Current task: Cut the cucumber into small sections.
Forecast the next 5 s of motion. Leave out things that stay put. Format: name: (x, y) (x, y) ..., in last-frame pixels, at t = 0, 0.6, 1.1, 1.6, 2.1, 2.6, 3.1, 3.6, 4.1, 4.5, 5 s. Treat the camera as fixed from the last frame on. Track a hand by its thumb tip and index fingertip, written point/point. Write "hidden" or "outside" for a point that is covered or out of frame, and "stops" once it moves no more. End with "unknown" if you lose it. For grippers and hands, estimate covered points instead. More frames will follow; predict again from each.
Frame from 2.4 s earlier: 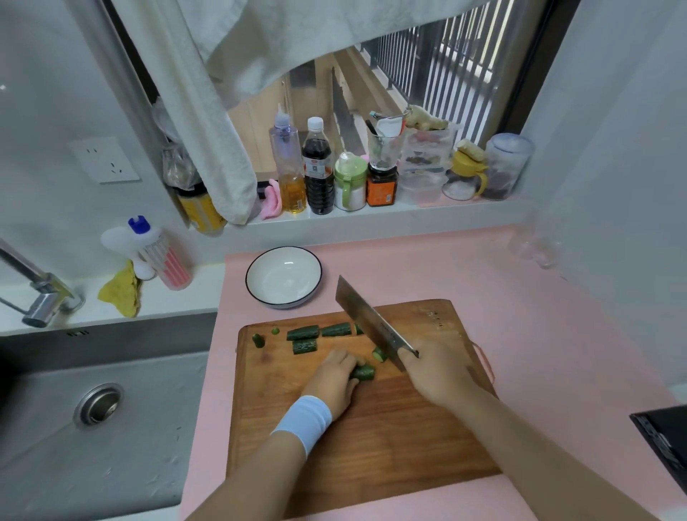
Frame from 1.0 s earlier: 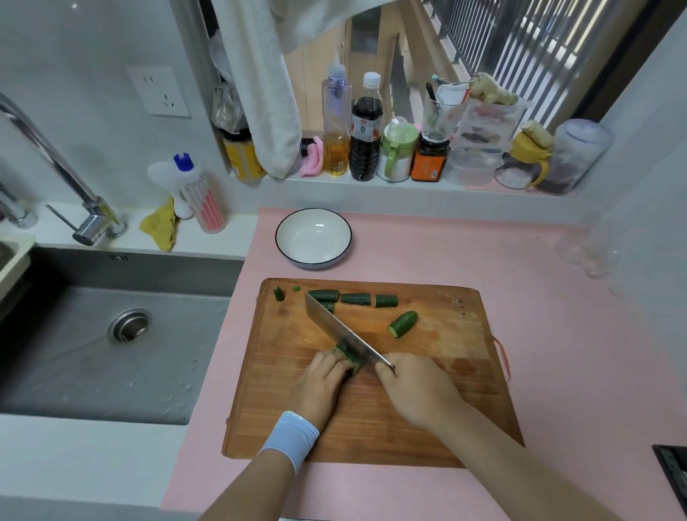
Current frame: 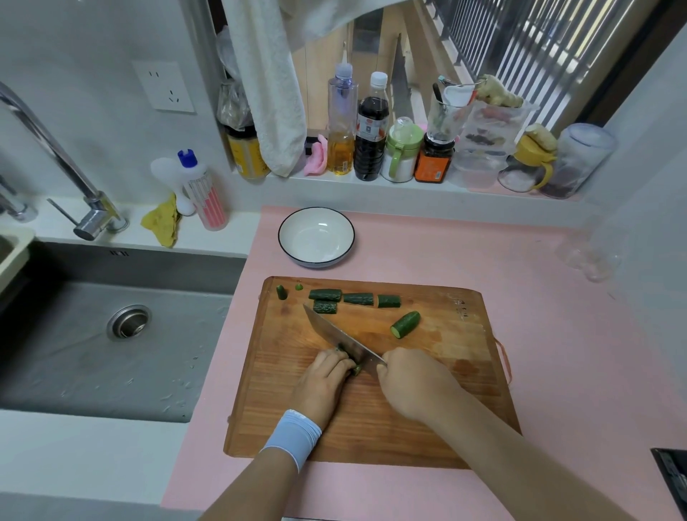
steel cleaver: (343, 338) (344, 341) (335, 333) (336, 331) (381, 290) (388, 270) (395, 271) (416, 257) (421, 260) (391, 288) (345, 331)
green cucumber section: (349, 362) (348, 361) (349, 362) (352, 363) (358, 349) (360, 312) stops
green cucumber half section: hidden hidden hidden hidden hidden (356, 347) (359, 346) (396, 313) (393, 314) stops
tapered cucumber piece: (405, 324) (405, 324) (405, 324) (405, 324) (405, 324) (405, 324) (405, 324) (405, 324) (414, 320) (375, 346) (341, 364)
left hand: (344, 369)/(353, 364) (343, 370)/(353, 365) (343, 373)/(352, 364) (345, 375)/(353, 365) (352, 348)/(354, 340) (357, 309)/(358, 308) (362, 352)/(364, 338) (398, 302)/(393, 309) (413, 334)/(408, 315) (363, 345)/(372, 331) (333, 375)/(342, 368)
right hand: (380, 360)/(384, 378) (379, 368)/(381, 390) (369, 364)/(370, 384) (369, 361)/(376, 383) (408, 319)/(409, 342) (412, 299)/(412, 322) (419, 301)/(418, 323) (439, 288)/(441, 312) (443, 291)/(448, 314) (421, 314)/(424, 340) (379, 355)/(387, 378)

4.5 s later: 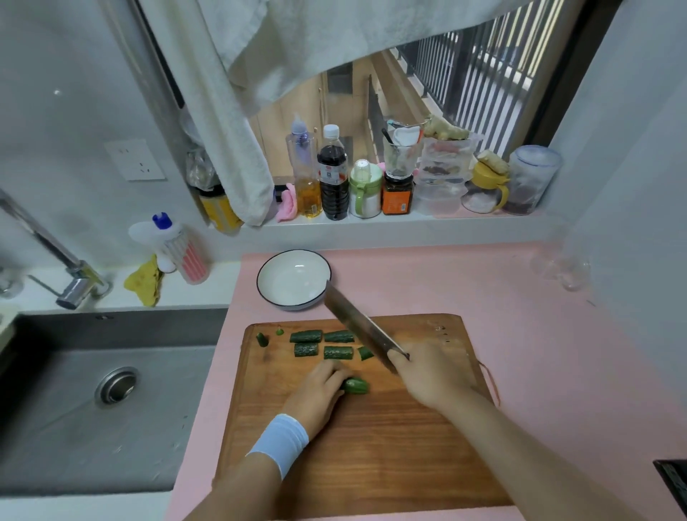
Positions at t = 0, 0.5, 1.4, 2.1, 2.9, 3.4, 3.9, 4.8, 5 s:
steel cleaver: (362, 325) (321, 375) (303, 387) (305, 392) (305, 395) (305, 392) (308, 387) (329, 325) (330, 327)
tapered cucumber piece: (354, 386) (322, 408) (323, 411) (325, 413) (324, 413) (324, 413) (326, 413) (323, 393) (324, 392)
left hand: (344, 386)/(352, 370) (316, 422)/(325, 413) (316, 418)/(325, 410) (317, 419)/(325, 412) (313, 417)/(324, 412) (313, 417)/(322, 412) (316, 421)/(321, 410) (311, 362)/(315, 354) (323, 387)/(328, 369)
right hand: (394, 348)/(400, 374) (357, 396)/(366, 420) (341, 406)/(341, 420) (347, 410)/(357, 431) (348, 416)/(358, 437) (344, 417)/(352, 435) (342, 409)/(352, 433) (359, 351)/(363, 374) (359, 353)/(363, 376)

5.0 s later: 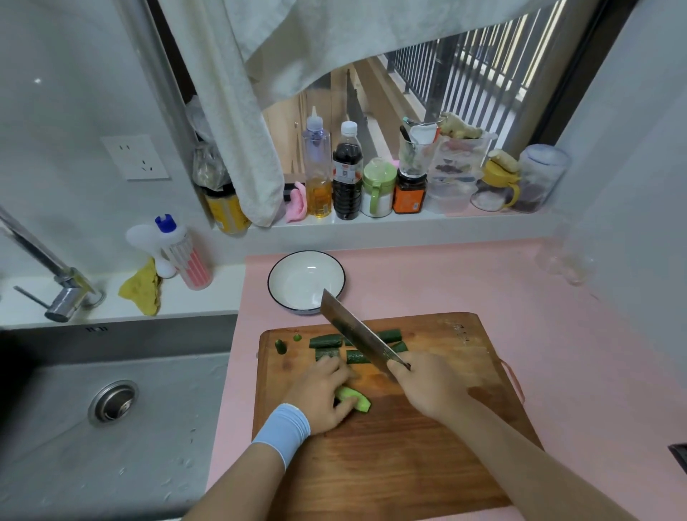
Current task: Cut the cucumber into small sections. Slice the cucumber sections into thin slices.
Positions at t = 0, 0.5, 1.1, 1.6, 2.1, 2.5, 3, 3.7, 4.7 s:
steel cleaver: (361, 332) (381, 363) (403, 398) (377, 408) (378, 408) (383, 412) (381, 421) (381, 419) (376, 415)
tapered cucumber piece: (353, 399) (374, 418) (382, 442) (348, 420) (367, 425) stops
left hand: (355, 394)/(356, 374) (365, 402)/(369, 397) (392, 457)/(379, 426) (338, 410)/(329, 413) (366, 436)/(362, 423) (373, 434)/(375, 431) (372, 433)/(380, 420) (371, 432)/(377, 425) (372, 433)/(376, 426)
right hand: (393, 357)/(398, 381) (417, 391)/(435, 416) (443, 425)/(460, 455) (419, 434)/(431, 461) (420, 438)/(427, 463) (424, 438)/(422, 449) (429, 447)/(416, 436) (430, 445)/(417, 440) (423, 438)/(408, 429)

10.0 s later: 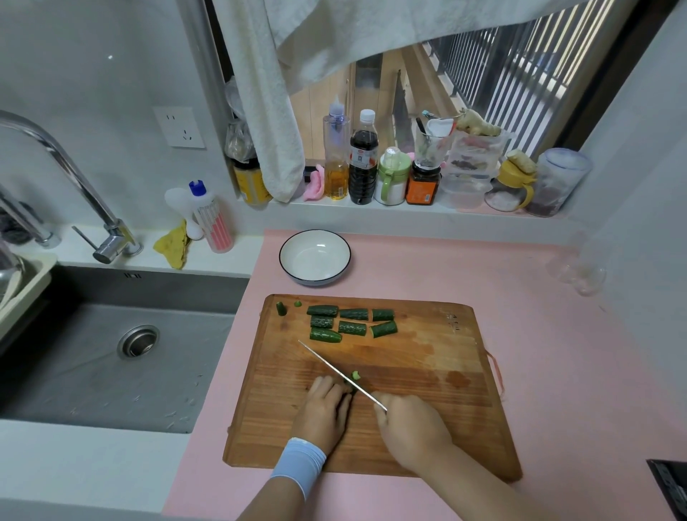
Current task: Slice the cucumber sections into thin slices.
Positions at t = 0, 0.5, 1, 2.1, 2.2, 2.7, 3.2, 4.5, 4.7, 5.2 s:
steel cleaver: (342, 375) (345, 383) (344, 380) (342, 384) (345, 386) (340, 380) (346, 391) (340, 385) (340, 386) (342, 392)
right hand: (379, 402)/(373, 407) (384, 411)/(378, 412) (380, 409)/(375, 412) (382, 414)/(376, 411) (384, 415)/(378, 415) (378, 410)/(374, 420) (386, 422)/(381, 423) (378, 417)/(384, 435) (378, 418)/(386, 437) (382, 423)/(375, 424)

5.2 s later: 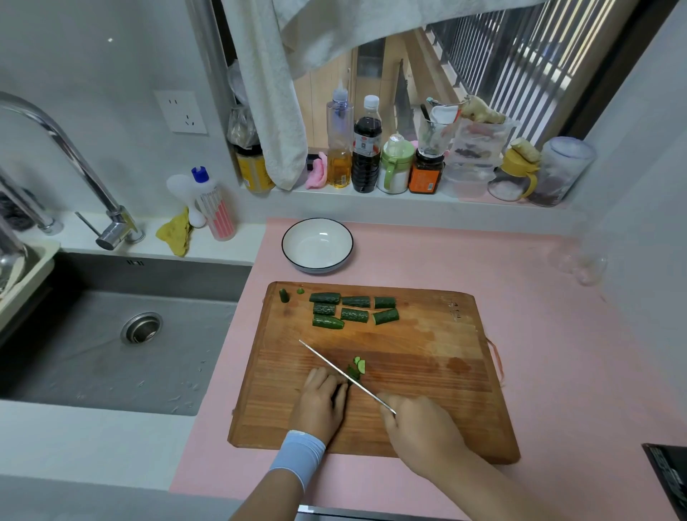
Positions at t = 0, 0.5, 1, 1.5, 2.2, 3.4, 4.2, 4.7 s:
right hand: (384, 404)/(377, 405) (379, 401)/(384, 416) (379, 404)/(376, 409) (377, 400)/(376, 411) stops

